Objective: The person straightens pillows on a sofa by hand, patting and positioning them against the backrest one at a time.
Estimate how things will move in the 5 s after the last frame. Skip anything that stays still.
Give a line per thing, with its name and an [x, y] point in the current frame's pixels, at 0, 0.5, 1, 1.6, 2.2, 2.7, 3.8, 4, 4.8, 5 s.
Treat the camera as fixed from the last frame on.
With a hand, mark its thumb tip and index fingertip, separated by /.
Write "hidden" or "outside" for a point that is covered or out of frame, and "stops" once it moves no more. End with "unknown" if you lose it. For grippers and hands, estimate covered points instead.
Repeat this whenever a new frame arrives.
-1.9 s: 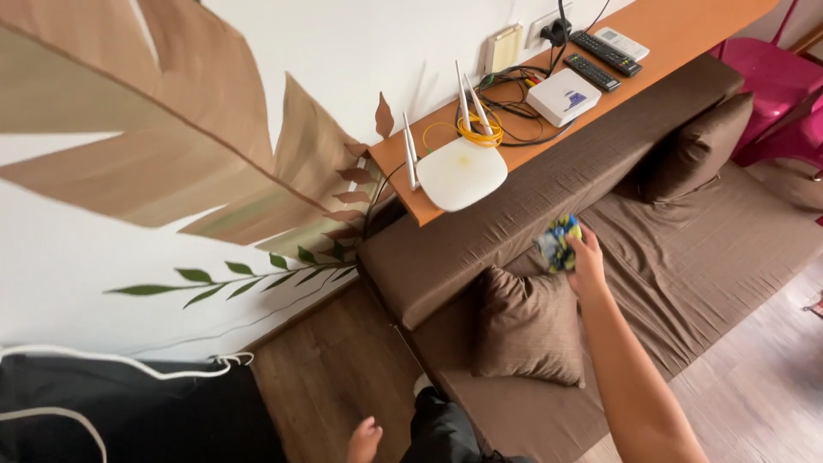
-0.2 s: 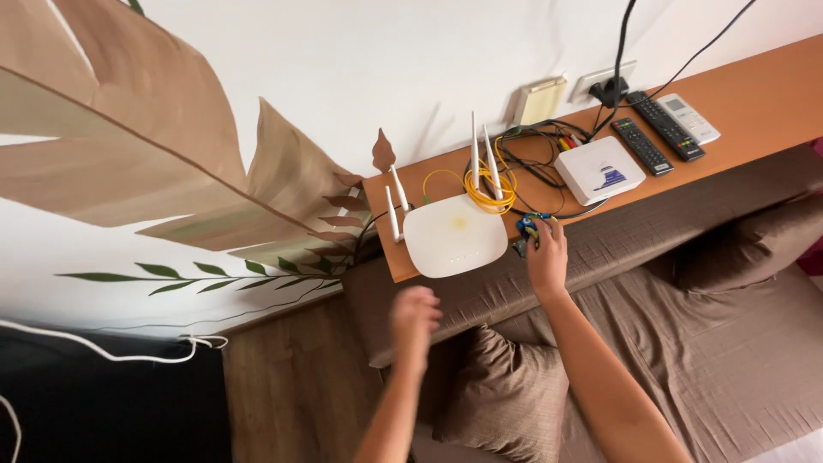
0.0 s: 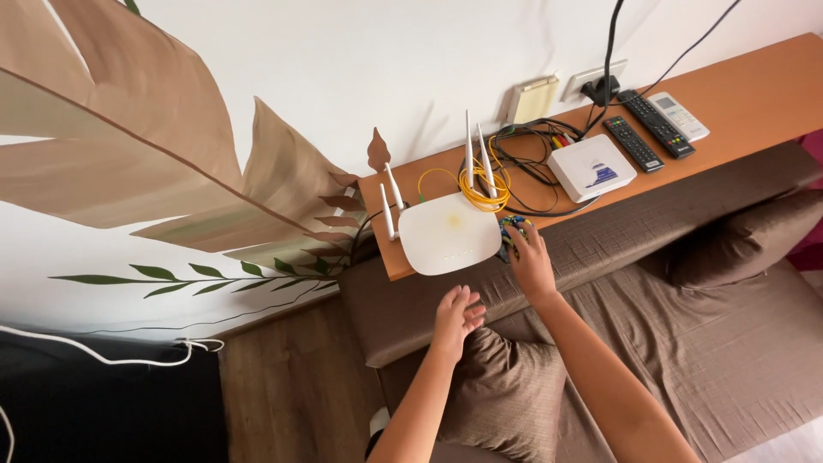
blue and yellow patterned cloth: [512, 233] [525, 233] [516, 237] [418, 157] [421, 166] [419, 165] [422, 158] [518, 187] [544, 202] [535, 199]
left hand: [466, 289]/[460, 288] [455, 269]/[460, 269] [447, 277]/[450, 273] [430, 278]/[409, 252] [436, 284]/[426, 255] [437, 289]/[426, 255] [435, 296]/[428, 254] [432, 297]/[425, 255] [430, 298]/[415, 255] [432, 301]/[418, 259]
right hand: [514, 246]/[509, 226] [526, 244]/[525, 223] [524, 244]/[523, 222] [431, 167]/[419, 151] [424, 174]/[414, 171] [423, 179]/[411, 172] [430, 161]/[426, 146] [517, 190]/[524, 171] [549, 213]/[541, 199] [548, 209]/[536, 200]

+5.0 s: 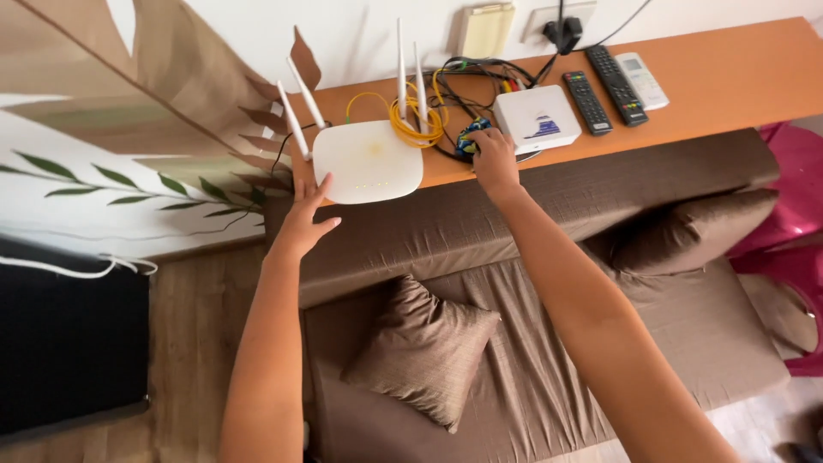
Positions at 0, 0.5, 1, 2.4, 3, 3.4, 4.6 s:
blue and yellow patterned cloth: [472, 136] [465, 124] [454, 120] [540, 372] [666, 323] [730, 354] [650, 74]
right hand: [484, 149]/[473, 138] [464, 139]/[460, 131] [467, 138]/[452, 129] [549, 374]/[551, 356] [679, 321]/[679, 300] [741, 345]/[741, 330] [650, 98]/[646, 78]

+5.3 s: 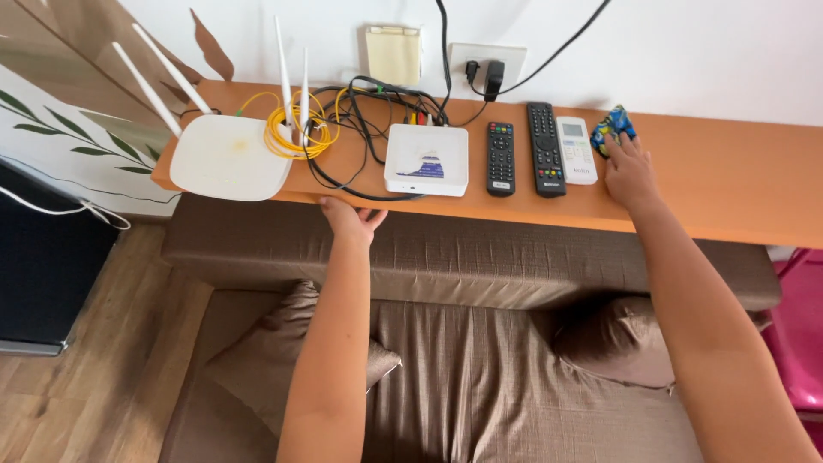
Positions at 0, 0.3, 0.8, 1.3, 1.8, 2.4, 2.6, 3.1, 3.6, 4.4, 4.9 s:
blue and yellow patterned cloth: [612, 129] [639, 138] [677, 178] [671, 193] [653, 192] [644, 186] [646, 184] [624, 207] [712, 178] outside [598, 133]
left hand: [319, 202]/[326, 202] [318, 211]/[323, 213] [316, 199]/[318, 207] [329, 190]/[324, 211] [332, 183]/[323, 207] [335, 185]/[319, 210] [335, 184]/[319, 210] [332, 191]/[316, 214] [336, 183]/[321, 208] stops
right hand: [608, 162]/[604, 137] [631, 167]/[630, 143] [671, 201]/[663, 179] [666, 219]/[661, 194] [650, 220]/[646, 202] [633, 218]/[632, 189] [634, 215]/[635, 186] [632, 245]/[624, 214] [688, 206]/[706, 183] [803, 205]/[822, 187] [612, 157]/[600, 135]

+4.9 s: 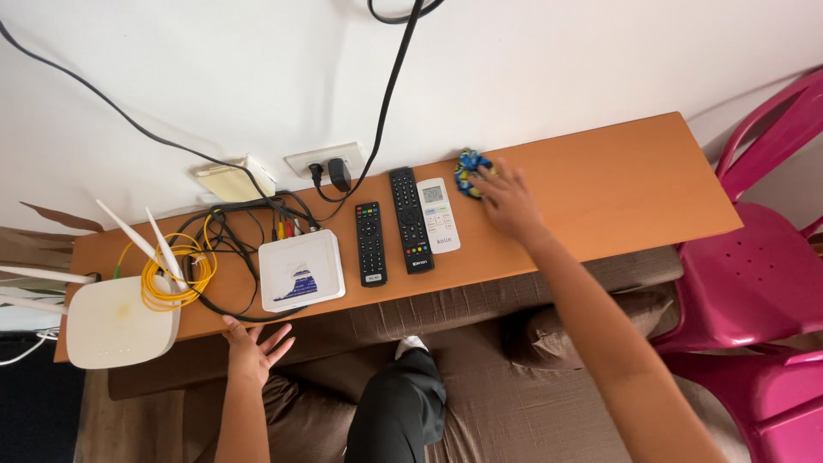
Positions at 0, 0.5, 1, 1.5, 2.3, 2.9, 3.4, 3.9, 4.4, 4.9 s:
blue and yellow patterned cloth: [472, 172] [675, 167] [536, 207] [593, 189] [707, 169] [533, 149] [555, 212] [509, 247] [545, 193] [614, 185]
right hand: [490, 192]/[474, 174] [648, 190]/[666, 165] [534, 239]/[533, 210] [575, 220]/[589, 194] [686, 192]/[702, 169] [527, 177]/[525, 151] [556, 238]/[549, 214] [515, 279]/[506, 254] [532, 220]/[539, 199] [589, 206]/[606, 184]

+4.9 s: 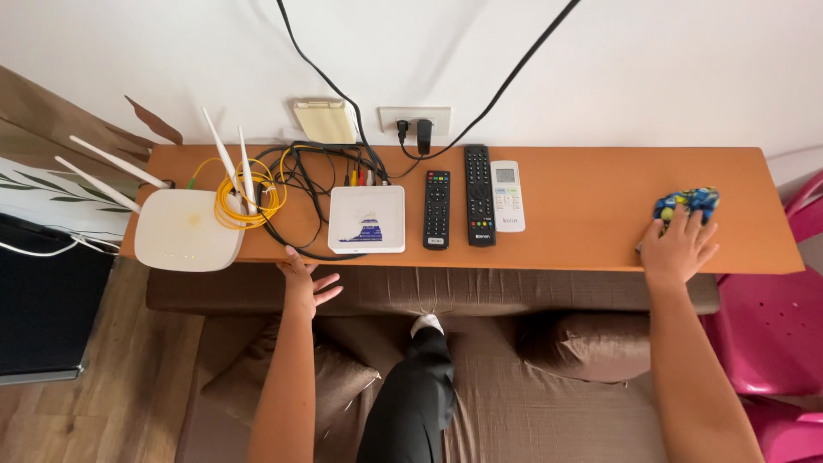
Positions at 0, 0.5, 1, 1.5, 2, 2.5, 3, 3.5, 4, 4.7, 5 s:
blue and yellow patterned cloth: [685, 206] [557, 168] [656, 209] [658, 233] [591, 228] [674, 233] [550, 354] [403, 432] outside outside outside
brown square pillow: [293, 386] [293, 386] [293, 386] [293, 386] [293, 386] [293, 386] [293, 386] [293, 386] [259, 459] [295, 424] [296, 424]
left hand: [287, 246]/[277, 261] [287, 246]/[276, 262] [285, 246]/[275, 263] [285, 246]/[279, 263] [286, 246]/[280, 259] [287, 250]/[274, 267] [288, 286]/[275, 286] [274, 411]/[243, 403] [252, 417]/[241, 413] [217, 441]/[199, 436] [259, 368]/[247, 360]
right hand: [654, 221]/[675, 204] [551, 197]/[556, 174] [637, 232]/[651, 212] [634, 255]/[644, 235] [580, 251]/[584, 232] [659, 252]/[663, 234] [548, 373]/[550, 359] [409, 430]/[410, 413] outside/[347, 457] [337, 396]/[369, 379] [343, 384]/[365, 378]

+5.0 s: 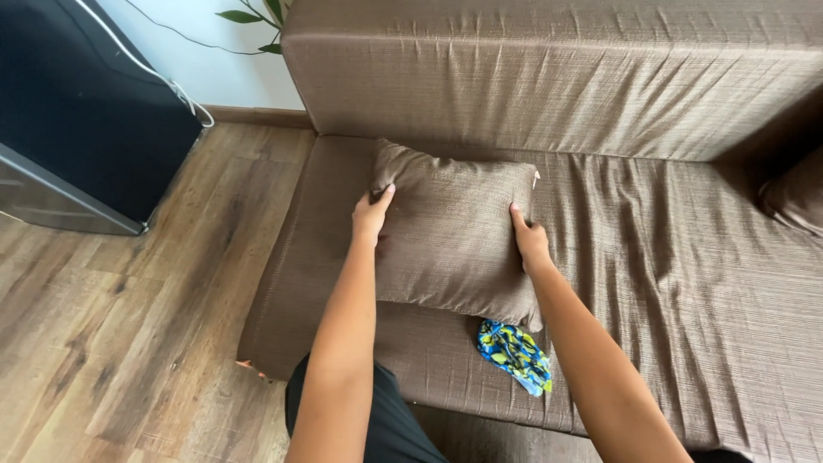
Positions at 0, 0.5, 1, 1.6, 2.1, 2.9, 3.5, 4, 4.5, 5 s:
brown square pillow: [450, 234] [456, 146] [458, 146] [456, 193] [455, 229] [449, 232] [451, 229] [450, 235] [449, 231] [448, 225]
left hand: [390, 183]/[365, 189] [368, 133]/[364, 129] [384, 89]/[370, 90] [391, 175]/[374, 187] [437, 172]/[437, 163] [430, 215]/[426, 192] [399, 229]/[378, 209] [408, 231]/[396, 211] [419, 218]/[408, 198] [413, 180]/[403, 170]
right hand: [511, 204]/[525, 223] [539, 135]/[544, 148] [426, 122]/[425, 91] [522, 191]/[542, 188] [454, 197]/[449, 176] [456, 224]/[459, 195] [524, 227]/[537, 214] [488, 247]/[497, 218] [506, 223]/[512, 202] [473, 185]/[473, 168]

